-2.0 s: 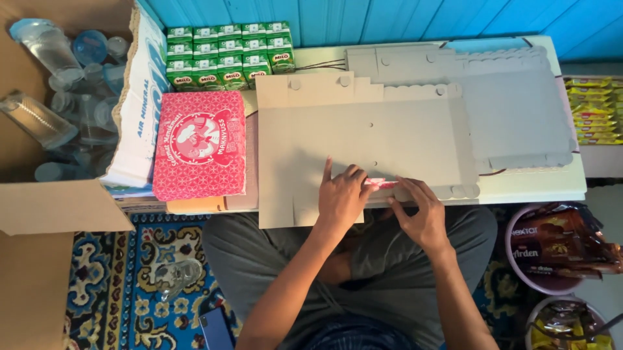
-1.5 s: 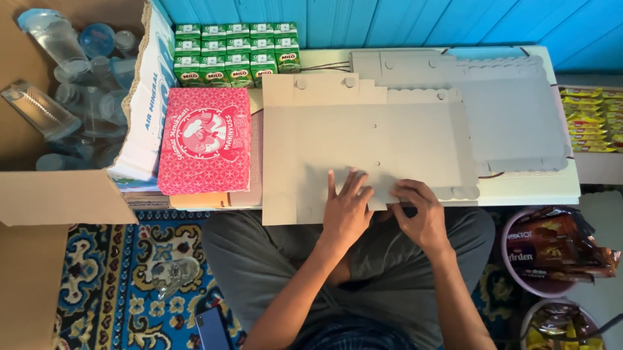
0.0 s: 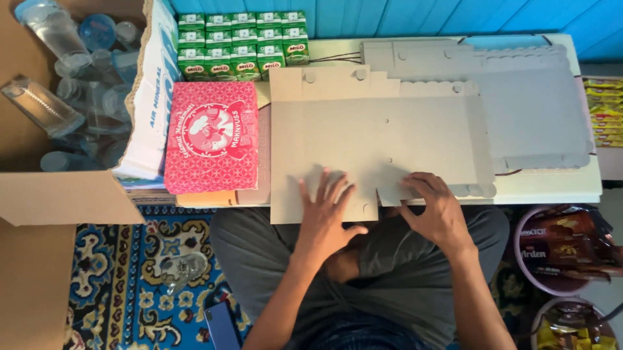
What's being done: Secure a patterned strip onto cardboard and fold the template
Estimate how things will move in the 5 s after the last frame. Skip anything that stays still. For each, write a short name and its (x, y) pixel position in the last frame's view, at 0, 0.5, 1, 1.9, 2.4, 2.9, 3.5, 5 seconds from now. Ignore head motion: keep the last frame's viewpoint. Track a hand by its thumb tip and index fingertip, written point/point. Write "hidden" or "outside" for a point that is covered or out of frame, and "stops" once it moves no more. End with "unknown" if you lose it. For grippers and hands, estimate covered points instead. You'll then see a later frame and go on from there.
flat cardboard box template with pink patterned underside: (381, 142) (379, 141) (412, 123) (426, 108) (426, 109) (428, 109) (427, 108) (421, 113)
left hand: (366, 234)/(354, 187) (338, 225)/(323, 190) (382, 205)/(364, 177) (366, 196)/(357, 146) (367, 194)/(352, 139) (367, 193)/(358, 148) (377, 187)/(379, 163) (358, 162)/(347, 161)
right hand: (400, 203)/(402, 184) (365, 202)/(364, 183) (401, 178)/(402, 163) (398, 194)/(400, 159) (408, 190)/(400, 155) (414, 179)/(402, 156) (409, 186)/(403, 156) (410, 162)/(412, 154)

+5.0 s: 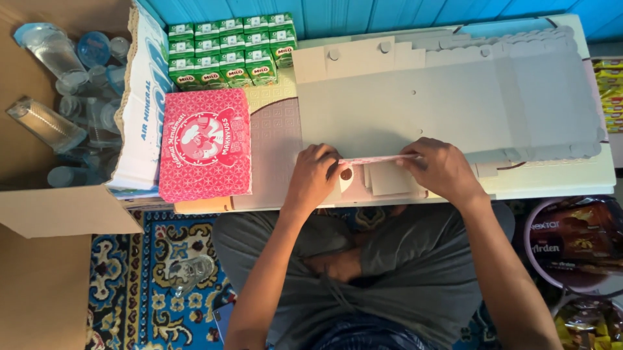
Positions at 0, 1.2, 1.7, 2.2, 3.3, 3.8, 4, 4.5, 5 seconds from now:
left hand: (348, 166)/(338, 165) (347, 168)/(343, 164) (354, 175)/(334, 132) (366, 188)/(336, 134) (368, 187)/(337, 132) stops
right hand: (400, 164)/(403, 156) (378, 171)/(379, 160) (372, 165)/(373, 159) (360, 170)/(362, 163) (382, 160)/(385, 153) (407, 158)/(405, 150) (406, 154)/(407, 146) (412, 159)/(411, 154) (409, 156)/(410, 148)

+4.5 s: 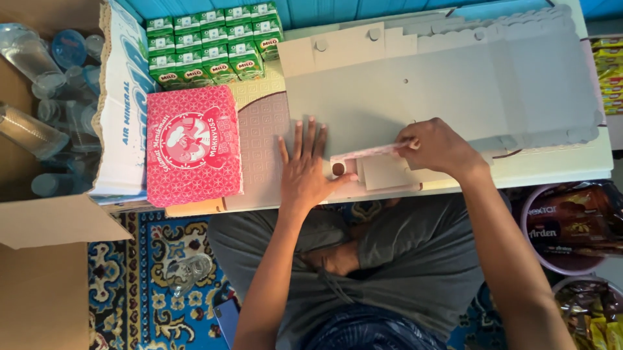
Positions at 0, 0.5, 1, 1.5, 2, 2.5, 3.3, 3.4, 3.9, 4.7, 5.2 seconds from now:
flat cardboard box template with pink patterned underside: (402, 102) (399, 103) (399, 109) (400, 115) (399, 118) (398, 120) (397, 120) (397, 121) (390, 121) stops
left hand: (358, 177)/(325, 126) (356, 178)/(321, 127) (350, 180)/(324, 131) (347, 188)/(326, 137) (344, 190)/(326, 139) (336, 193)/(327, 141) (339, 193)/(326, 141) (335, 192)/(327, 142) (329, 191)/(327, 159) (335, 175)/(321, 174) (335, 176)/(321, 173)
right hand: (400, 152)/(399, 146) (397, 149)/(397, 140) (404, 184)/(403, 173) (408, 175)/(397, 183) (406, 174)/(402, 186) (354, 199)/(348, 201) (344, 206)/(347, 204) (355, 203)/(354, 199) (375, 207)/(381, 180) (376, 167)/(384, 159) (377, 175)/(376, 158)

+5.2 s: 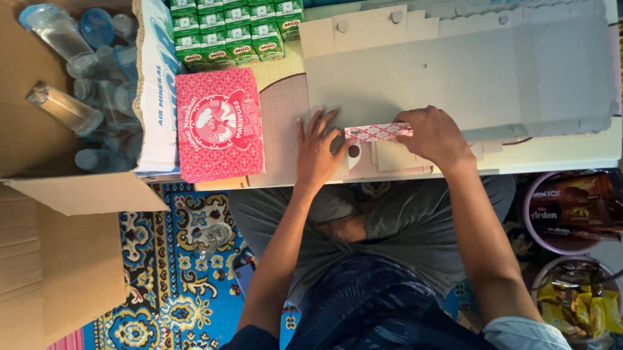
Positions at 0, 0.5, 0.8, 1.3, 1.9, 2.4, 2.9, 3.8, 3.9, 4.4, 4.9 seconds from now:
right hand: (399, 141)/(399, 124) (401, 135)/(398, 120) (377, 141)/(377, 132) (374, 143)/(372, 132) (364, 141)/(361, 131) (374, 139)/(374, 133) (406, 134)/(408, 121) (408, 132)/(414, 123) (409, 131)/(414, 123) (392, 147)/(391, 133) (387, 139)/(389, 129)

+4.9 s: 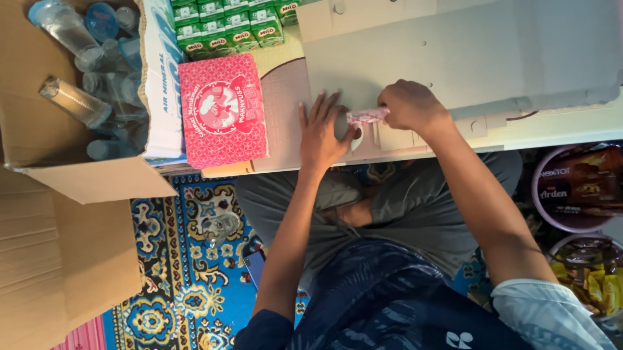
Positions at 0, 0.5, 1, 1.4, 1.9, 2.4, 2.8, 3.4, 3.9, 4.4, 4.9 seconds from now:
left hand: (356, 128)/(347, 111) (356, 128)/(345, 111) (353, 136)/(345, 109) (352, 138)/(345, 110) (354, 135)/(348, 109) (365, 138)/(357, 130) (363, 128)/(345, 133) (369, 134)/(351, 124) (372, 128)/(350, 120) (374, 129)/(350, 118) (372, 135)/(353, 115)
right hand: (386, 120)/(388, 109) (373, 119)/(374, 111) (354, 120)/(358, 114) (354, 128)/(359, 121) (390, 127)/(388, 102) (405, 137)/(409, 121) (399, 122)/(420, 121) (399, 123)/(416, 122) (390, 127)/(420, 121) stops

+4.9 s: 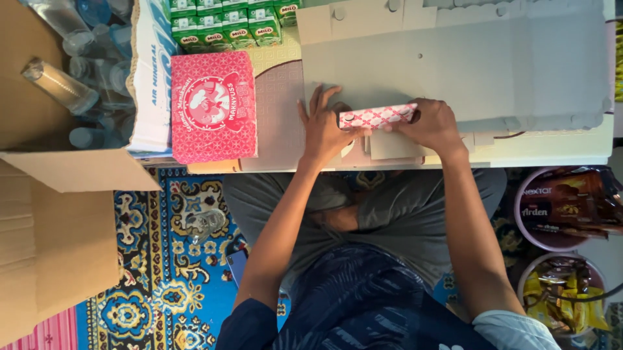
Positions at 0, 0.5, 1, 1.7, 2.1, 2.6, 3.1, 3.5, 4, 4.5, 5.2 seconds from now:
left hand: (367, 134)/(350, 113) (335, 168)/(320, 130) (335, 167)/(318, 130) (332, 164)/(321, 125) (332, 157)/(322, 128) (330, 135)/(326, 132) (321, 128)/(321, 134) (324, 126)/(317, 130) (326, 127)/(319, 125) (303, 115)/(322, 108) (311, 120)/(325, 111)
right hand: (388, 129)/(412, 122) (404, 133)/(406, 105) (326, 118)/(322, 63) (327, 124)/(312, 82) (330, 125)/(313, 84) (331, 126)/(312, 85) (343, 132)/(314, 85) (339, 89)/(320, 77) (337, 133)/(337, 122) (343, 133)/(341, 128) (335, 137)/(339, 132)

